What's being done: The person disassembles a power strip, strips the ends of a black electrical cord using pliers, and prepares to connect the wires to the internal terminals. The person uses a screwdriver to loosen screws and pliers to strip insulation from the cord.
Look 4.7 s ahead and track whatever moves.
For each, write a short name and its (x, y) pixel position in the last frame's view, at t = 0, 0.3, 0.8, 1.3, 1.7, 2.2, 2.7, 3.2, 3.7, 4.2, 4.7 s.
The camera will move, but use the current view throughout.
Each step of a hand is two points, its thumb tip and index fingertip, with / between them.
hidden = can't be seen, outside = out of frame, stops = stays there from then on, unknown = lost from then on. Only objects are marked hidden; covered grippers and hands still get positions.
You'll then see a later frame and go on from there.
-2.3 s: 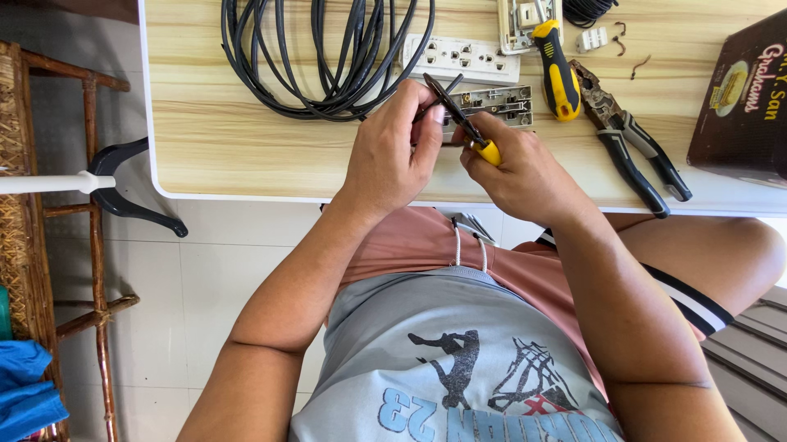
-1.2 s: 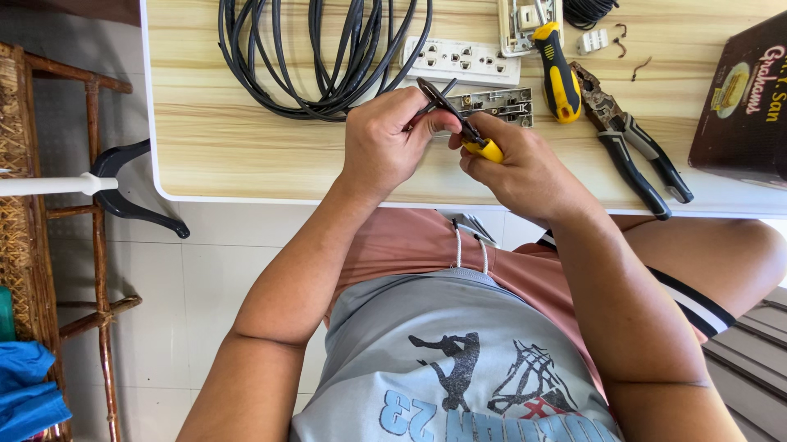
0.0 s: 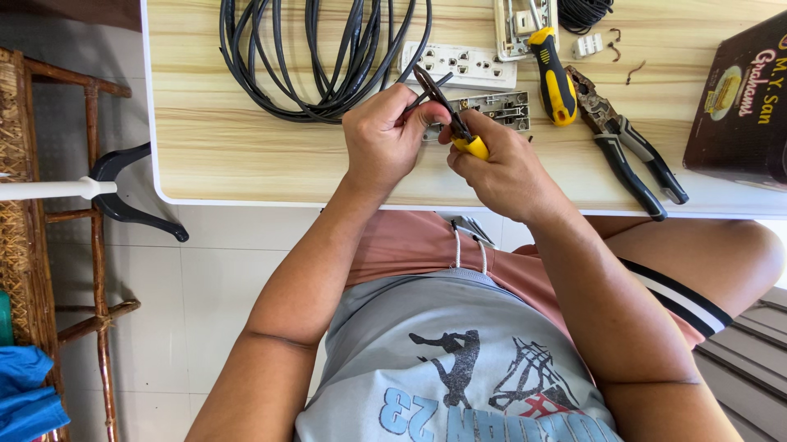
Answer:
yellow-handled wire stripper: (456, 122) (467, 119) (469, 119) (471, 128) (466, 123) (465, 121) (463, 121) (461, 119) (462, 115) (467, 116) (475, 110)
left hand: (452, 102)/(413, 118) (463, 110)/(420, 109) (463, 104)/(433, 100) (467, 126)/(416, 123) (462, 110)/(432, 118) (459, 105)/(420, 118) (457, 103)/(418, 119) (458, 101)/(413, 117) (459, 97)/(414, 114) (465, 101)/(415, 114) (465, 111)/(431, 88)
right hand: (451, 157)/(446, 140) (463, 152)/(460, 132) (467, 149)/(466, 126) (468, 162)/(461, 142) (466, 158)/(456, 134) (462, 157)/(455, 136) (460, 158)/(453, 138) (456, 158)/(451, 139) (453, 154)/(448, 134) (457, 155)/(451, 137) (469, 146)/(468, 124)

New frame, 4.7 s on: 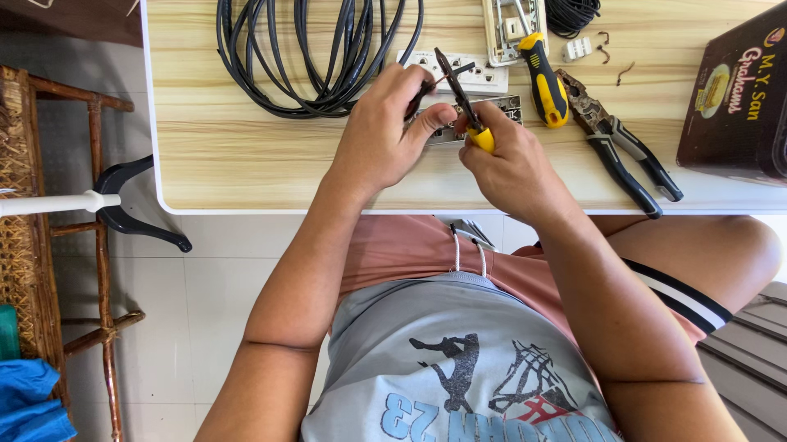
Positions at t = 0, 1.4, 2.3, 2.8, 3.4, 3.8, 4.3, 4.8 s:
yellow-handled wire stripper: (469, 113) (474, 105) (567, 172) (568, 179) (575, 161) (529, 132) (509, 71) (512, 60)
coiled black electrical cord: (327, 81) (330, 83) (340, 81) (343, 80) (339, 79) (336, 83) (331, 75) (328, 70)
left hand: (458, 113)/(425, 92) (468, 109)/(424, 112) (467, 143)/(481, 114) (525, 155)/(553, 150) (439, 128)/(446, 105) (426, 112)/(430, 98) (422, 126)/(439, 96) (426, 131)/(442, 101)
right hand: (464, 148)/(463, 127) (467, 149)/(457, 126) (576, 207)/(530, 191) (581, 213)/(532, 193) (566, 205)/(540, 176) (499, 172)/(498, 149) (459, 109)/(474, 78) (461, 102)/(475, 69)

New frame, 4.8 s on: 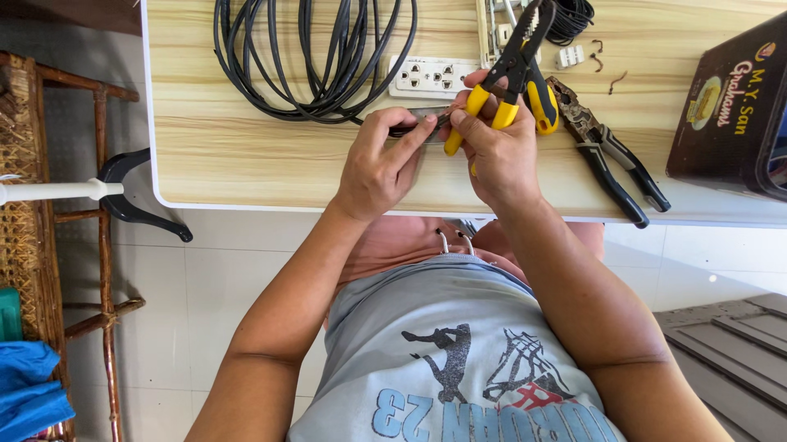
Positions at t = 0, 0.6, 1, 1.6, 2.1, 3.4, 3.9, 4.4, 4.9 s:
yellow-handled wire stripper: (507, 74) (504, 77) (514, 74) (494, 76) (517, 84) (512, 77) (522, 77) (535, 73) (537, 75)
coiled black electrical cord: (323, 82) (333, 89) (331, 96) (326, 98) (329, 101) (340, 98) (339, 104) stops
left hand: (421, 142)/(436, 115) (425, 131)/(432, 116) (427, 129)/(433, 124) (417, 126)/(426, 122) (422, 133)/(431, 118) (430, 120)/(431, 110) (435, 112)/(429, 109) (431, 108)/(427, 106) (428, 105)/(427, 100)
right hand: (456, 114)/(470, 81) (447, 122)/(470, 77) (455, 108)/(481, 68) (449, 121)/(464, 77) (468, 110)/(481, 89) (447, 103)/(478, 68) (467, 92)/(492, 68) (473, 86)/(507, 62) (474, 85)/(505, 64)

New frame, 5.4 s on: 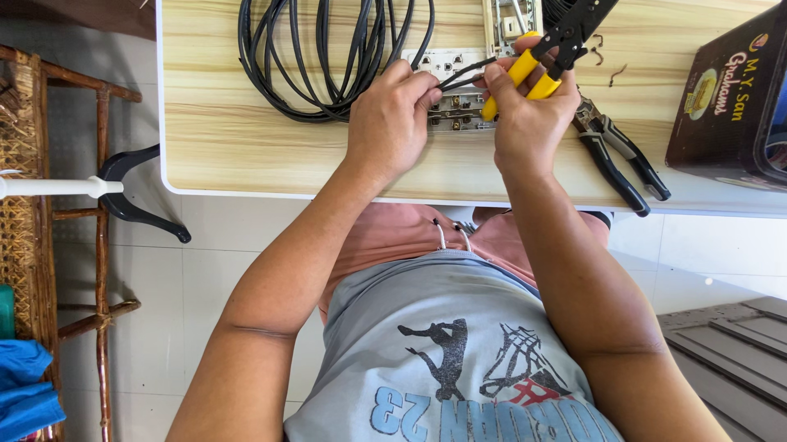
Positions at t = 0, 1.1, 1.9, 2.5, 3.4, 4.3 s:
yellow-handled wire stripper: (552, 52) (547, 62) (546, 60) (555, 61) (548, 64) (541, 123)
left hand: (438, 91)/(434, 91) (444, 107)/(448, 109) (462, 104)/(465, 117) (474, 94)/(476, 113) (477, 102)/(473, 119) (468, 107)/(469, 120)
right hand: (491, 67)/(519, 44) (485, 83)/(513, 58) (483, 82)/(511, 54) (490, 81)/(520, 54) (488, 92)/(511, 58) (493, 160)/(503, 126)

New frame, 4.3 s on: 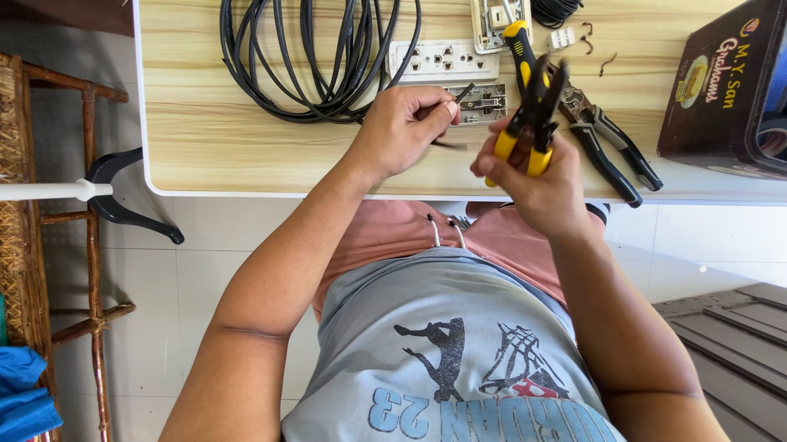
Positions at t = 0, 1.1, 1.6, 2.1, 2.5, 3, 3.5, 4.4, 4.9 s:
yellow-handled wire stripper: (531, 123) (473, 138) stops
left hand: (457, 108)/(459, 120) (452, 122)/(451, 134) (450, 124)/(450, 134) (448, 123)/(448, 132) (450, 121)/(445, 136) (451, 119)/(446, 132) (447, 122)/(439, 128) stops
right hand: (484, 161)/(492, 126) (481, 180)/(468, 154) (481, 179)/(467, 144) (475, 174)/(469, 144) (467, 170)/(464, 156) (463, 166)/(464, 159) (466, 181)/(455, 154) (464, 178)/(459, 163) (457, 170)/(465, 166)

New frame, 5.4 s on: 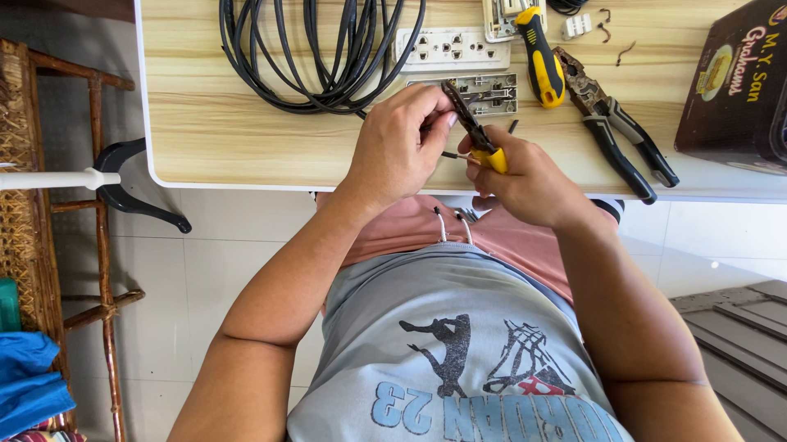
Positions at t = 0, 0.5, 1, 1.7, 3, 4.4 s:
yellow-handled wire stripper: (476, 133) (474, 135) (475, 133) (465, 128) (478, 123) (460, 115)
left hand: (453, 115)/(443, 119) (448, 118)/(439, 119) (453, 114)/(444, 114) (446, 107)/(442, 112) (455, 102)/(451, 102) (436, 90)/(440, 97)
right hand: (471, 177)/(464, 153) (468, 172)/(464, 158) (462, 159)/(469, 156) (459, 152)/(463, 125) (465, 152)/(474, 134) (459, 138)/(467, 103)

